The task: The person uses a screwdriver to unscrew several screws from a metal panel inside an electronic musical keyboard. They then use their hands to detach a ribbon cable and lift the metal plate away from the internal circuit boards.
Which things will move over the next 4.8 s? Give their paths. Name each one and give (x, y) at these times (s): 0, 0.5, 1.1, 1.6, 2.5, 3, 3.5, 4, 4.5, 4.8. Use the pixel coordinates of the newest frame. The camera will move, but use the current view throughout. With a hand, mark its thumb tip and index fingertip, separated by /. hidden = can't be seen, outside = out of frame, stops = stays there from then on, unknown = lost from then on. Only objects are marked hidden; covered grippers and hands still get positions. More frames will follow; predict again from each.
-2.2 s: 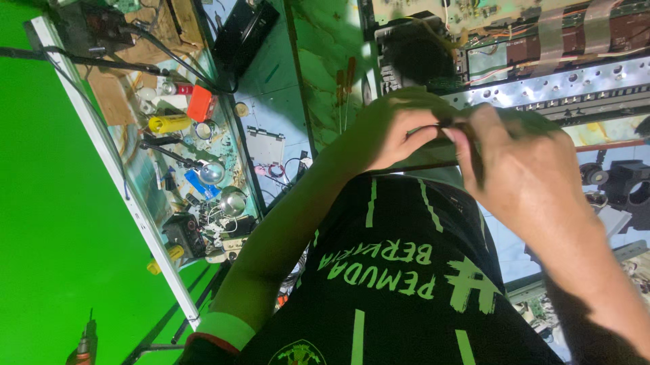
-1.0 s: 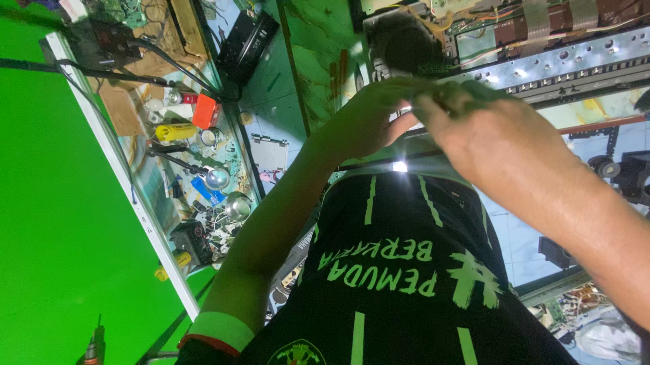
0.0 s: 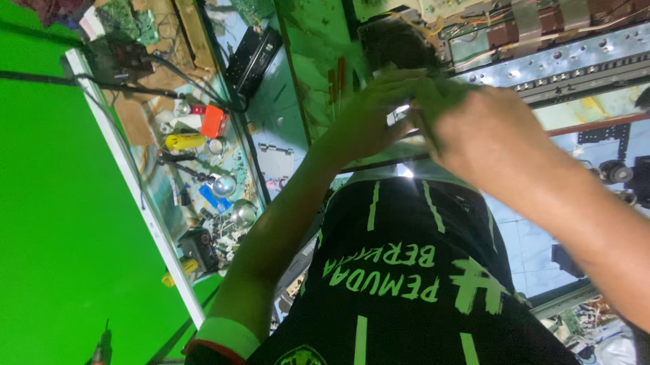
large orange and black screwdriver: (416, 105) (417, 104) (418, 101) (425, 95) (438, 84) (496, 119) (498, 121) (498, 130) (495, 125) (478, 127)
left hand: (411, 117)/(418, 93) (418, 118)/(429, 85) (419, 119)/(430, 97) (414, 119)/(410, 114) (442, 114)/(431, 91) (390, 111)/(394, 97) (389, 130)/(390, 119) (393, 129)/(393, 117) (401, 124)/(399, 109) (402, 123)/(401, 112)
right hand: (416, 121)/(432, 113) (431, 130)/(453, 131) (436, 125)/(450, 112) (444, 125)/(432, 88) (461, 125)/(454, 95) (436, 116)/(436, 112) (433, 116)/(432, 114) (433, 120)/(432, 116) (431, 121)/(431, 117) (425, 123)/(426, 120)

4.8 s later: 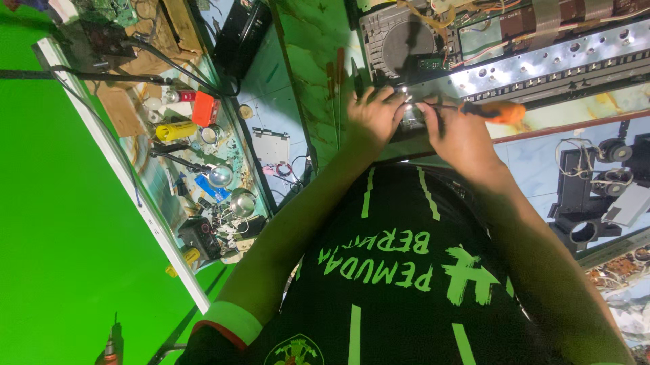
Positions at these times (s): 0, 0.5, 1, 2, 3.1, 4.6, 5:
large orange and black screwdriver: (482, 111) (458, 118) (528, 92) (464, 25) stops
left hand: (403, 108)/(401, 97) (402, 114)/(399, 100) (403, 109)/(400, 100) (383, 97)/(386, 94) (398, 100)/(414, 103) (421, 95)/(427, 93) (413, 92)/(429, 93)
right hand: (426, 108)/(428, 105) (418, 114)/(416, 104) (442, 98)/(444, 96) (459, 86)/(450, 96) (414, 111)/(411, 93) (437, 93)/(433, 91) (457, 95)/(453, 92)

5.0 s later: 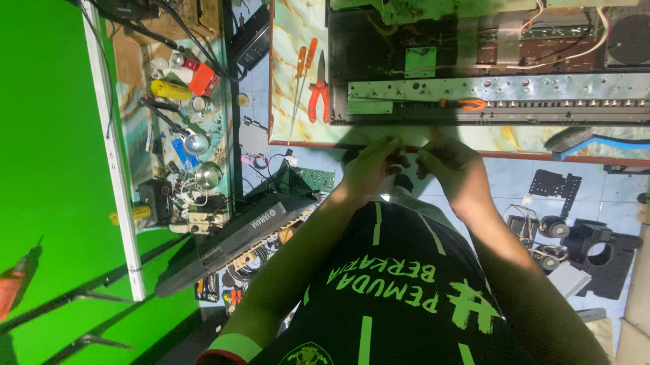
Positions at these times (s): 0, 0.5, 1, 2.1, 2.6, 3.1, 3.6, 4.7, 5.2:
left hand: (391, 138)/(404, 145) (386, 163)/(388, 155) (345, 185)/(343, 179) (274, 167)/(280, 162) (297, 180)/(299, 170) (310, 159)/(312, 150) (310, 152)/(310, 141) (306, 152)/(306, 146) (312, 156)/(311, 150)
right hand: (425, 156)/(423, 153) (434, 164)/(437, 156) (395, 173)/(393, 166) (318, 173)/(319, 166) (316, 179)/(319, 173) (319, 173)/(320, 166) (321, 159)/(323, 147) (343, 176)/(333, 157) (337, 176)/(341, 181)

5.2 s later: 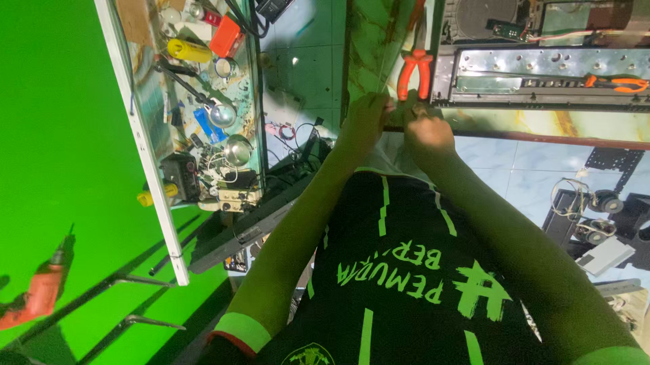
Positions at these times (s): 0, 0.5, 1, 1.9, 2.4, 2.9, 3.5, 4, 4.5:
large orange and black screwdriver: (595, 81) (595, 81) (595, 81) (595, 81) (595, 81) (595, 81) (595, 64) (526, 76) (626, 82)
red-handled needle-nose pliers: (415, 65) (434, 91) (435, 83) (374, 62) stops
thin amber-handled screwdriver: (374, 45) (374, 45) (419, 66) (360, 35) stops
long thin orange-handled screwdriver: (409, 28) (409, 28) (428, 66) (370, 26) stops
left hand: (388, 110)/(386, 103) (390, 100)/(395, 87) (389, 107)/(395, 95) (396, 96)/(397, 74) (395, 92)/(393, 92) (424, 107)/(416, 104) (465, 101)/(465, 89) (451, 90)/(462, 60) (461, 111)/(485, 82)
right hand: (408, 132)/(413, 137) (410, 134)/(423, 118) (409, 96)/(419, 88) (421, 110)/(424, 103) (432, 119)/(436, 113) (472, 116)/(466, 117) (518, 84)/(518, 65) (519, 95)/(503, 83) (522, 101)/(517, 98)

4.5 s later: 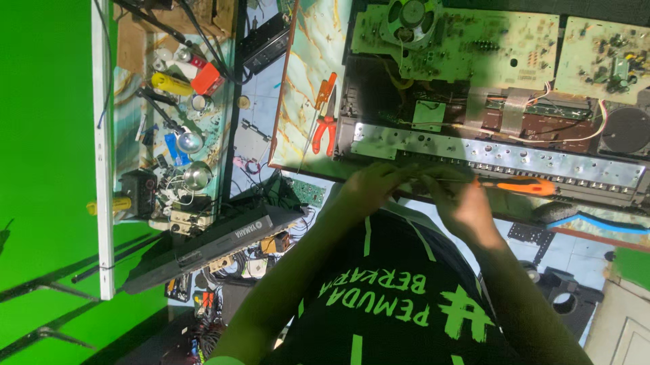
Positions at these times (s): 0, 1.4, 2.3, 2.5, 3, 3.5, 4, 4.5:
large orange and black screwdriver: (493, 185) (429, 199) (386, 155) (383, 151) (377, 142) (370, 133) hidden hidden
left hand: (390, 182)/(408, 162) (372, 163)/(377, 145) (382, 164)/(392, 147) (373, 164)/(385, 145) (377, 149)/(378, 139) (387, 146)/(389, 127) (394, 145)/(399, 131) (399, 143)/(410, 132)
right hand: (435, 182)/(432, 178) (386, 162)/(386, 157) (389, 167)/(398, 150) (364, 157)/(370, 144) (362, 138)/(380, 134) (381, 146)/(391, 122) (380, 136)/(378, 116) (411, 128)/(407, 106)

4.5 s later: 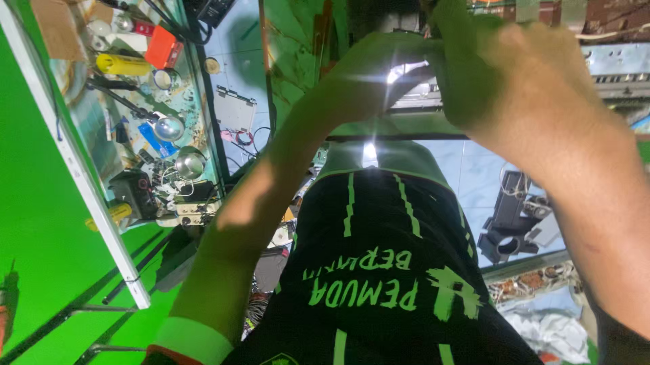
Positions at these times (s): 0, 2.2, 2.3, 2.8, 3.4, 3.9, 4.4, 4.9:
large orange and black screwdriver: hidden hidden hidden hidden (442, 28) (431, 29) (428, 35) (418, 44)
left hand: (434, 77)/(445, 60) (428, 59)/(431, 50) (421, 61)/(429, 40) (416, 69)/(427, 45) (431, 57)/(437, 32) (424, 56)/(424, 38) (412, 72)/(423, 58) (412, 61)/(416, 43)
right hand: (460, 54)/(451, 23) (447, 53)/(441, 36) (452, 57)/(443, 43) (433, 63)/(444, 29) (446, 46)/(449, 13) (438, 47)/(443, 18) (434, 63)/(428, 54) (460, 60)/(447, 28)

